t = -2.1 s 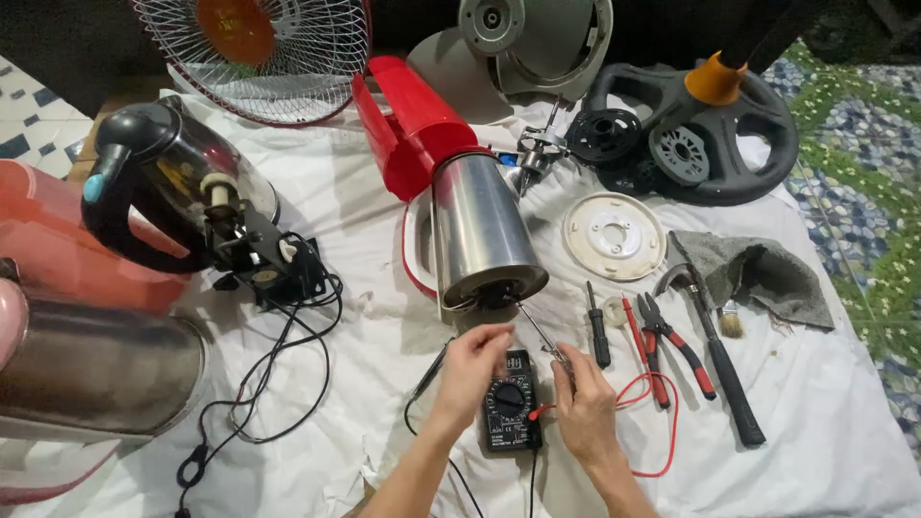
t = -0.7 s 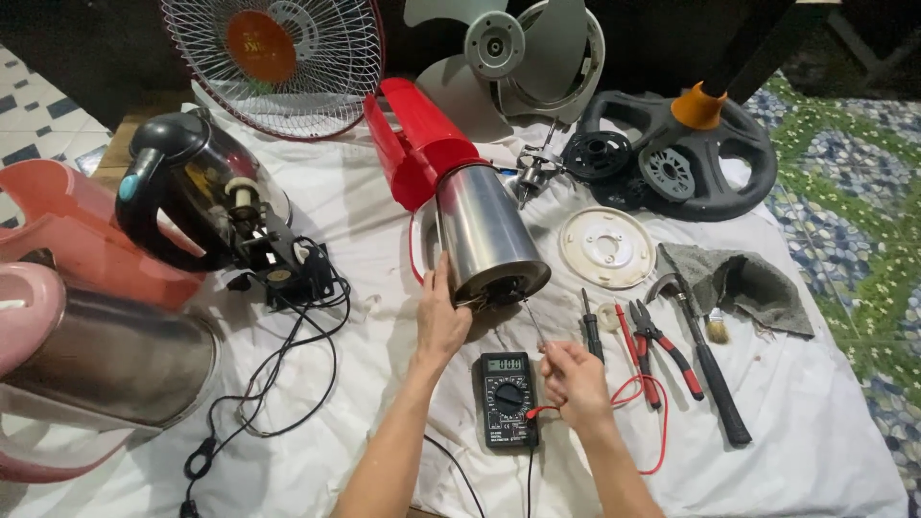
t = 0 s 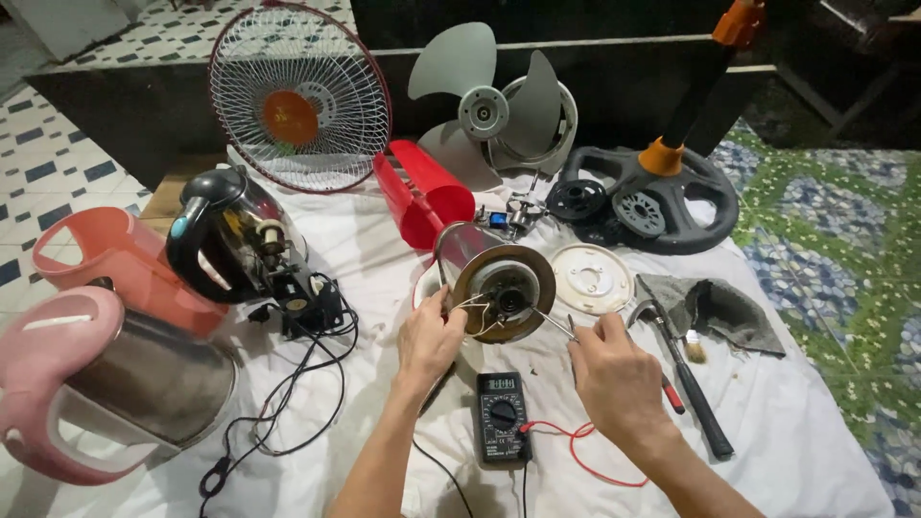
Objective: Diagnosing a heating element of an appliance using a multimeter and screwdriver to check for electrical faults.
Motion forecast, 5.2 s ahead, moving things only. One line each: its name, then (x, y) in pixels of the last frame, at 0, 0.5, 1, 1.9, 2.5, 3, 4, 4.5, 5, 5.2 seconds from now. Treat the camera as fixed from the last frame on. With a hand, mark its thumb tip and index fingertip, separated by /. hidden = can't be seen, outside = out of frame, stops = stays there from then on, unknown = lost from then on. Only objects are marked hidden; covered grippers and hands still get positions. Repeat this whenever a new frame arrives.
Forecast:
steel kettle with exposed heating element: (491, 282) (471, 278) (474, 270) (465, 251) stops
clear-handled tester screwdriver: (570, 332) (539, 321) (588, 318) (549, 258) (536, 267) (529, 274) stops
left hand: (457, 310)/(448, 286) (431, 303)/(427, 257) (429, 289)/(432, 250) (420, 269)/(426, 235) stops
right hand: (572, 346)/(586, 350) (554, 338)/(533, 342) (569, 326)/(562, 301) (564, 260)/(574, 245) (556, 273)/(558, 257) (533, 289)/(520, 275) (533, 289)/(541, 273) (541, 291)/(526, 275) (540, 277)/(545, 281) (537, 289)/(532, 268)

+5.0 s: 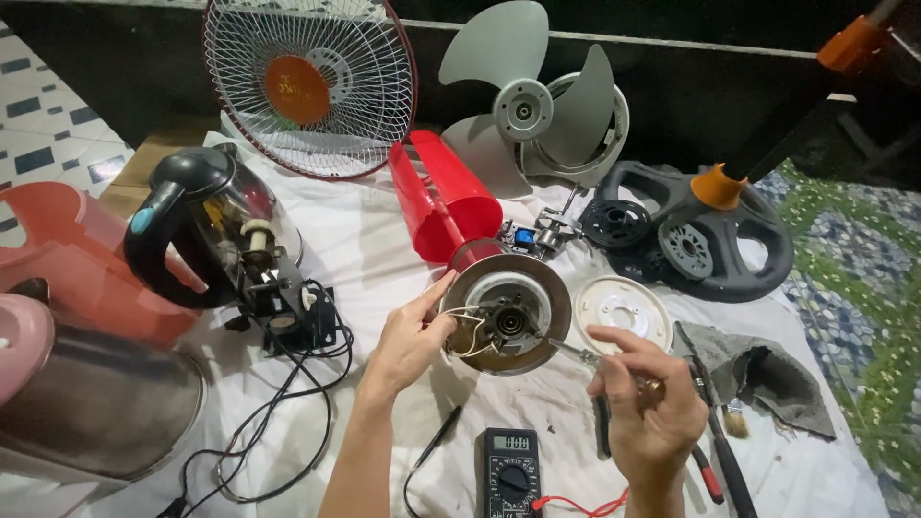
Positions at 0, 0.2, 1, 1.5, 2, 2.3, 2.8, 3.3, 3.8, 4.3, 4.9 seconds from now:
clear-handled tester screwdriver: (596, 361) (593, 362) (600, 370) (595, 370) (594, 372) (588, 370) (591, 360) (622, 363) (595, 367) (583, 368) (581, 369)
right hand: (612, 363)/(617, 368) (612, 384)/(605, 351) (615, 385)/(605, 360) (610, 390)/(601, 364) (602, 394)/(598, 370) (601, 396)/(590, 385) (596, 363)/(607, 359) (626, 373)/(631, 367) (609, 382)/(609, 382) (596, 392)/(593, 395) (596, 391)/(583, 385)

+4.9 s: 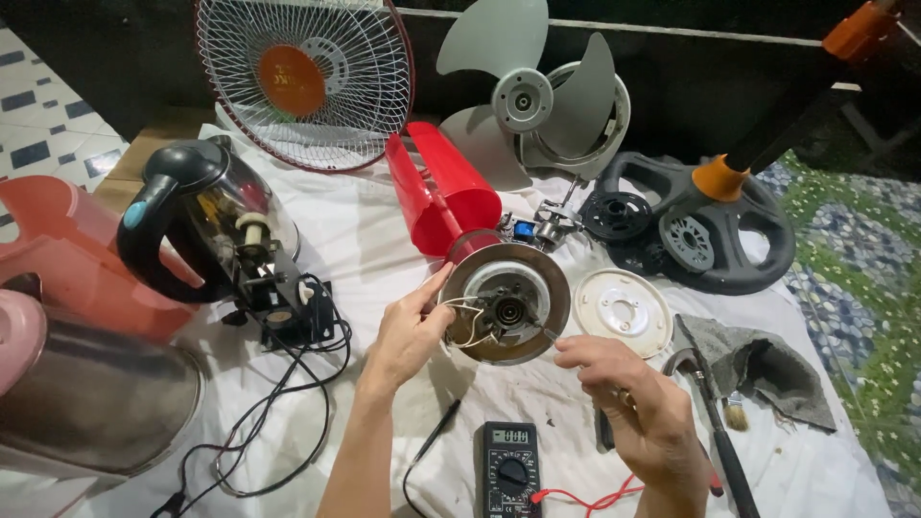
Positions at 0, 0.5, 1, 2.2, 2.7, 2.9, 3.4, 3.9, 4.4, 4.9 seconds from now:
clear-handled tester screwdriver: (581, 363) (599, 352) (614, 346) (578, 362) (602, 343) (612, 342) (591, 350) stops
right hand: (597, 385)/(583, 379) (588, 350)/(610, 341) (623, 357)/(624, 344) (582, 381)/(579, 374) (604, 340)/(619, 340) (616, 341)/(618, 336) (606, 368)/(605, 363) (600, 374)/(596, 372) stops

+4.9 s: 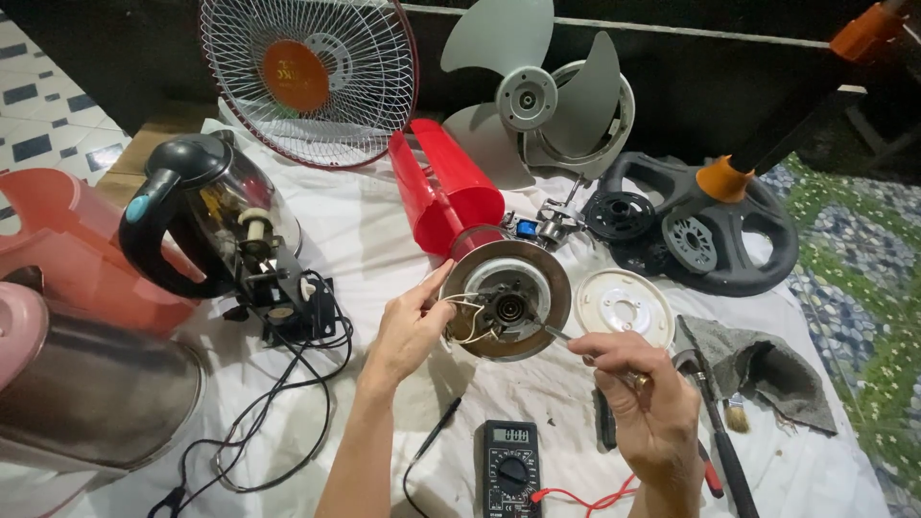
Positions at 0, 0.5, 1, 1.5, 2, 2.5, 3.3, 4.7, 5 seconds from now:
right hand: (607, 373)/(603, 370) (604, 371)/(600, 369) (600, 376)/(598, 372) (603, 373)/(595, 370) (593, 363)/(592, 357) (602, 341)/(619, 339) (622, 356)/(612, 346) (581, 377)/(573, 375) (588, 355)/(593, 349)

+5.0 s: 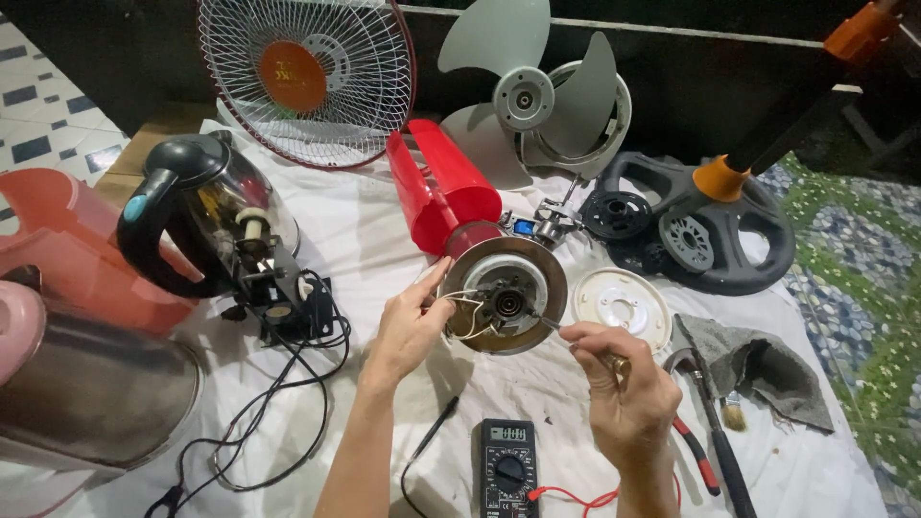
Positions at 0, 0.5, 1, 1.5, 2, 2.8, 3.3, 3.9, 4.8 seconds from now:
clear-handled tester screwdriver: (578, 341) (594, 336) (602, 343) (587, 343) (587, 342) (571, 351) (587, 339) (751, 394) (561, 414)
right hand: (584, 350)/(590, 345) (603, 332)/(614, 332) (612, 356)/(610, 348) (601, 357)/(597, 351) (605, 358)/(601, 351) (573, 372)/(572, 368) (582, 345)/(597, 336) (739, 381)/(756, 383) (553, 422)/(560, 426)

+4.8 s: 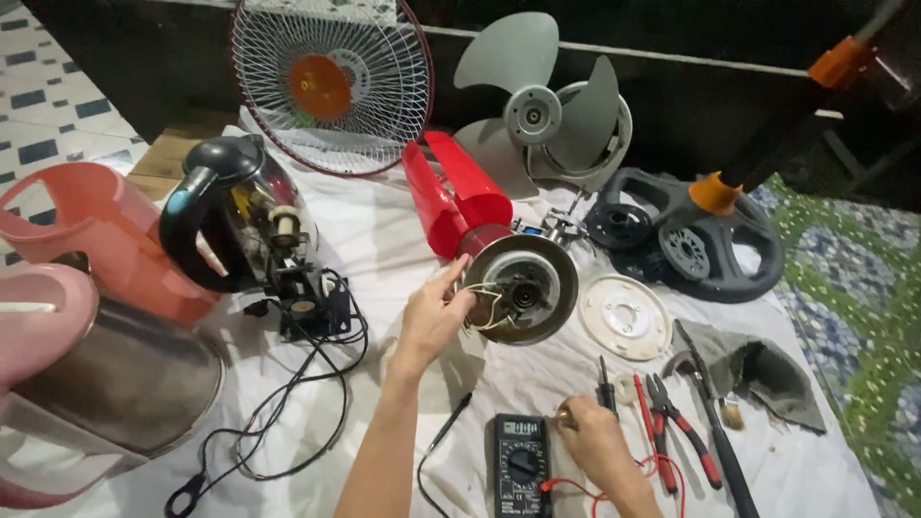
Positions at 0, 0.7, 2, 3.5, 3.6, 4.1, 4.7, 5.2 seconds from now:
clear-handled tester screwdriver: (564, 414) (543, 333) (574, 494) (587, 392) (571, 358) (542, 329) hidden hidden
right hand: (557, 421)/(563, 426) (523, 320)/(517, 307) (562, 489)/(562, 482) (562, 380)/(558, 371) (548, 351)/(544, 340) (518, 322)/(515, 314) (513, 316)/(499, 303) (516, 315)/(490, 291)

